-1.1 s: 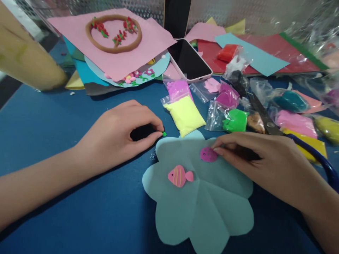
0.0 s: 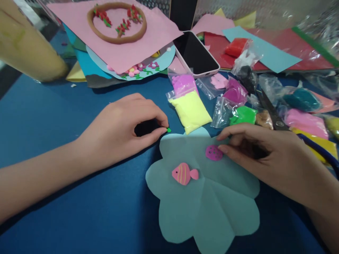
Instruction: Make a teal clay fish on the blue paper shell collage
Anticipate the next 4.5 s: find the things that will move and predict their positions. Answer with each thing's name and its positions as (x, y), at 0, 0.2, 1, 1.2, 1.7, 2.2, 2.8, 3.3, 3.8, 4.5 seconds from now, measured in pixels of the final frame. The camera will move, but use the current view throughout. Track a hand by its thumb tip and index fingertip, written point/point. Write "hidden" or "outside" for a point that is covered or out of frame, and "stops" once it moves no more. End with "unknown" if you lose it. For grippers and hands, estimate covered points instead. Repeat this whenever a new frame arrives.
left hand: (163, 128)/(165, 129) (163, 127)/(165, 128) (164, 127)/(165, 128) (164, 127)/(165, 128) (164, 128)/(165, 130) (163, 129)/(165, 130) (163, 129)/(164, 129) (166, 130)/(168, 131) (171, 132)/(171, 133) (171, 135)/(172, 139)
right hand: (223, 149)/(220, 143) (222, 148)/(218, 142) (222, 146)/(219, 142) (221, 148)/(220, 142) (225, 144)/(222, 142) (222, 147)/(220, 143) (221, 147)/(220, 142) (202, 149)/(193, 142) (184, 130)/(178, 133) (187, 135)/(180, 139)

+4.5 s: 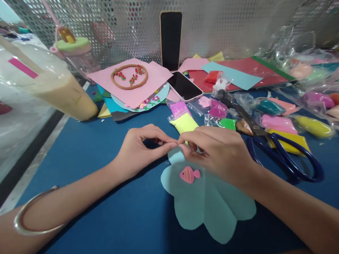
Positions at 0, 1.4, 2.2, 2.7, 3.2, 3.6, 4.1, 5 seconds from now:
left hand: (176, 145)/(177, 147) (173, 142)/(174, 145) (173, 140)/(174, 143) (175, 142)/(174, 143) (175, 141)/(174, 143) (175, 141)/(174, 143) (174, 141)/(174, 143) (180, 153)/(183, 154)
right hand: (186, 144)/(182, 147) (219, 137)/(219, 142) (222, 154)/(215, 155) (225, 152)/(214, 153) (231, 156)/(218, 156) (234, 156)/(221, 159) (233, 156)/(220, 157) (192, 154)/(190, 156)

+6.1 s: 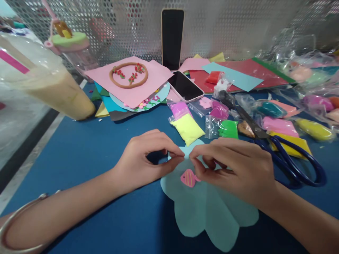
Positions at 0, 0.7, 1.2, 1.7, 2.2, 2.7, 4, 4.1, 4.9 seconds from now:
left hand: (180, 156)/(185, 161) (175, 149)/(177, 150) (175, 149)/(177, 150) (175, 148)/(178, 151) (174, 148)/(177, 151) (172, 146)/(177, 149) (175, 144)/(176, 148) stops
right hand: (198, 157)/(195, 165) (202, 154)/(198, 156) (208, 150)/(203, 158) (208, 147)/(202, 152) (217, 143)/(217, 141) (232, 155)/(228, 155) (238, 176)/(216, 154) stops

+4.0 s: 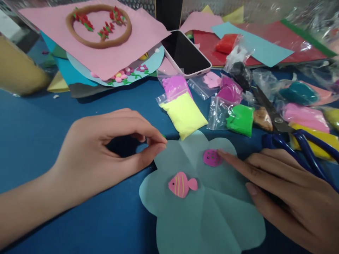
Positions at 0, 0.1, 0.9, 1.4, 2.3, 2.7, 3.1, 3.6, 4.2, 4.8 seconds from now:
left hand: (162, 140)/(163, 147) (162, 140)/(163, 148) (163, 143)/(162, 149) (163, 142)/(163, 149) (163, 142)/(164, 150) (163, 144)/(163, 149) (164, 144)/(165, 151) (163, 141)/(163, 149) (153, 139)/(156, 137) (154, 137)/(154, 138)
right hand: (246, 185)/(220, 154) (246, 185)/(219, 154) (248, 184)/(220, 153) (245, 184)/(216, 153) (260, 182)/(230, 159) (253, 179)/(225, 163) (256, 178)/(227, 163) (253, 178)/(225, 162) (283, 178)/(254, 158) unknown

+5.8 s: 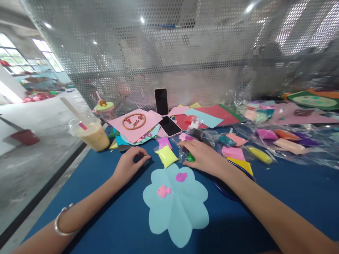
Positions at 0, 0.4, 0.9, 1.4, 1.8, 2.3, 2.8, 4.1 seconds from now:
small bag of green clay: (189, 156) (192, 148) (192, 146) (188, 151) (185, 156) (186, 156) (187, 149) (189, 154)
left hand: (149, 157)/(147, 158) (173, 141)/(176, 146) (185, 145)/(182, 149) (194, 157)/(185, 156) (194, 146)/(189, 153) (197, 148)/(191, 154) (187, 154)/(183, 157) (187, 148)/(195, 152)
right hand: (185, 162)/(177, 146) (186, 152)/(184, 135) (187, 150)/(185, 136) (186, 148)/(196, 160) (188, 145)/(191, 157) (188, 146)/(192, 160) (191, 153)/(195, 160) (193, 152)/(196, 158)

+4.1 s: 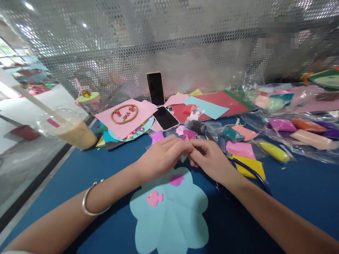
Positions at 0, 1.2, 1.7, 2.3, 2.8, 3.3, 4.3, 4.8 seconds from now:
small bag of green clay: (184, 155) (183, 157) (185, 156) (188, 156) (181, 148) (181, 146) (184, 155) (182, 150)
left hand: (181, 149)/(191, 154) (184, 149)/(191, 145) (182, 148)/(189, 145) (180, 150)/(189, 149) (180, 140)/(184, 141) (178, 140)/(179, 142) (179, 146)/(177, 149) (174, 138)/(174, 143)
right hand: (190, 153)/(193, 160) (190, 153)/(191, 160) (189, 149)/(193, 158) (193, 147)/(200, 153) (177, 158)/(180, 139) (183, 148)/(180, 138) (184, 144)/(185, 147) (187, 139)/(190, 142)

